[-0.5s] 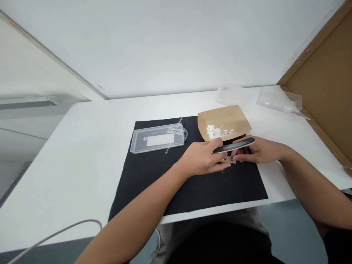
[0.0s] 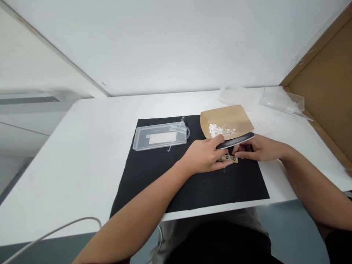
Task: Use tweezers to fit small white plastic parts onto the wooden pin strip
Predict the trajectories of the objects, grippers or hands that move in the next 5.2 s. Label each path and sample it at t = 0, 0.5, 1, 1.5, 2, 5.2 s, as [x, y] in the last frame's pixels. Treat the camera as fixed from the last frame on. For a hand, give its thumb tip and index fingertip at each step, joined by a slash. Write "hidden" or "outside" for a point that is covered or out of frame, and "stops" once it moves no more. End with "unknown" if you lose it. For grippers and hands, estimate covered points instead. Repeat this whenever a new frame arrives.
black nail file: [235, 142] [236, 141] [236, 144] [236, 144] [228, 133] [213, 121]
left hand: [232, 163]/[222, 152] [232, 163]/[223, 153] [231, 162]/[227, 152] [231, 164]/[227, 152] [229, 163]/[221, 144] [211, 137]/[215, 134]
right hand: [237, 158]/[235, 157] [237, 159]/[233, 157] [237, 159]/[232, 154] [237, 159]/[233, 155] [234, 167]/[232, 155] unknown

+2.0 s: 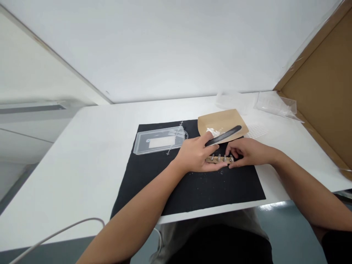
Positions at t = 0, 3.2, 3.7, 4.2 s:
black nail file: [223, 136] [209, 126] stops
left hand: [225, 165]/[217, 147] [207, 140]/[211, 138] stops

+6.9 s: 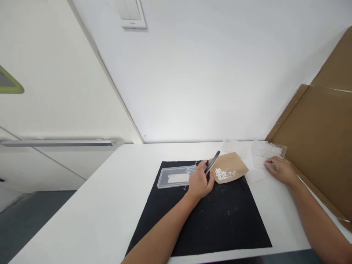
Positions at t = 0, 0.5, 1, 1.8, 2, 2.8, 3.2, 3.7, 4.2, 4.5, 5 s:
black nail file: [212, 163] [175, 149] [190, 154] [193, 158] [194, 159] [198, 158] [199, 157] [201, 155] [199, 157] [203, 158] [212, 165]
clear plastic sprue of nail tips: [190, 175] [190, 175] [190, 175] [190, 175] [197, 169] [201, 169] [201, 169] [198, 173] [206, 181] [213, 178] [229, 166]
left hand: [210, 172]/[205, 161] [181, 156]/[171, 150] [188, 161]/[192, 154] [196, 170]/[194, 167] [198, 170]/[195, 167] [201, 174]/[199, 168] [201, 172]/[199, 166] [201, 167]/[200, 168] [212, 169]/[208, 169] [215, 172]/[210, 172] [212, 170]/[207, 157]
right hand: [267, 165]/[267, 163] [269, 162]/[269, 153] [269, 164]/[267, 161] [275, 162]/[274, 158] [273, 162]/[272, 158] [274, 162]/[272, 159] [275, 162]/[273, 160] [276, 160]/[275, 156] [215, 175]/[214, 168] [213, 177]/[213, 176] [227, 167]/[228, 171]

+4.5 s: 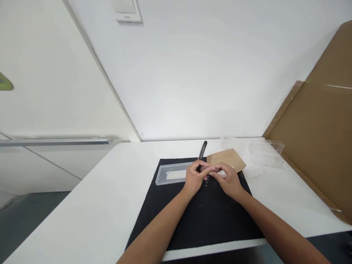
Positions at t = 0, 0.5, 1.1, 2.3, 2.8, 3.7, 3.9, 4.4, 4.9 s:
black nail file: [201, 154] [210, 160] [215, 163] [218, 166] [218, 166] [214, 162] stops
clear plastic sprue of nail tips: [210, 170] [225, 161] [222, 166] [220, 167] [220, 167] [222, 167] [221, 168] [222, 171] [222, 168]
left hand: [213, 167]/[208, 167] [210, 165]/[204, 153] [215, 169]/[214, 173] [218, 171]/[217, 176] [217, 171]/[217, 176] [213, 170]/[215, 163] [216, 171]/[219, 169] [219, 174]/[218, 176] [218, 175]/[220, 173]
right hand: [211, 172]/[211, 171] [225, 162]/[225, 166] [222, 167]/[224, 168] [222, 167]/[220, 170] [222, 168]/[222, 171] [223, 169]/[223, 171] [223, 170]/[222, 175] [225, 169]/[224, 175] [224, 167]/[225, 171]

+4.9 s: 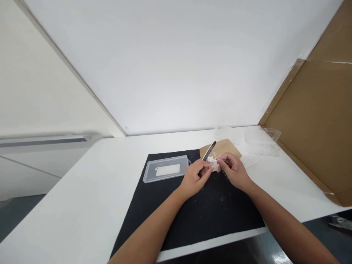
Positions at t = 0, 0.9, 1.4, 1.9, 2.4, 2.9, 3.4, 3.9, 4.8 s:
black nail file: [207, 155] [203, 152] [203, 151] [201, 149] [197, 149] [199, 150] [205, 151] [210, 154] [211, 155]
clear plastic sprue of nail tips: [216, 161] [213, 164] [213, 163] [213, 159] [236, 148] [263, 144] [254, 156] hidden hidden
small clear nail tip: hidden hidden hidden [211, 162] [208, 160] [208, 160] [212, 162] [217, 166] [217, 169]
left hand: [212, 169]/[213, 167] [212, 167]/[214, 164] [211, 165]/[211, 164] [210, 163]/[207, 166] [207, 162]/[205, 164] [207, 163]/[207, 161] [211, 166]/[214, 163] [215, 170]/[217, 167] [217, 171]/[217, 169]
right hand: [218, 160]/[219, 163] [215, 164]/[213, 167] [216, 165]/[210, 165] [218, 161]/[214, 162] [239, 147]/[236, 145] [264, 144]/[264, 144] [258, 158]/[258, 158] [237, 159]/[235, 153] [220, 172]/[218, 170]

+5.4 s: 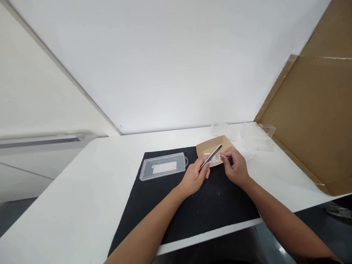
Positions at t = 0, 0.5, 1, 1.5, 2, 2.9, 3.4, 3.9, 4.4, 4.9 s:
left hand: [210, 164]/[213, 155] [211, 164]/[217, 165] [211, 163]/[216, 163] [212, 163]/[209, 177] [210, 161]/[207, 176] [206, 161]/[209, 152] [210, 166]/[211, 156] stops

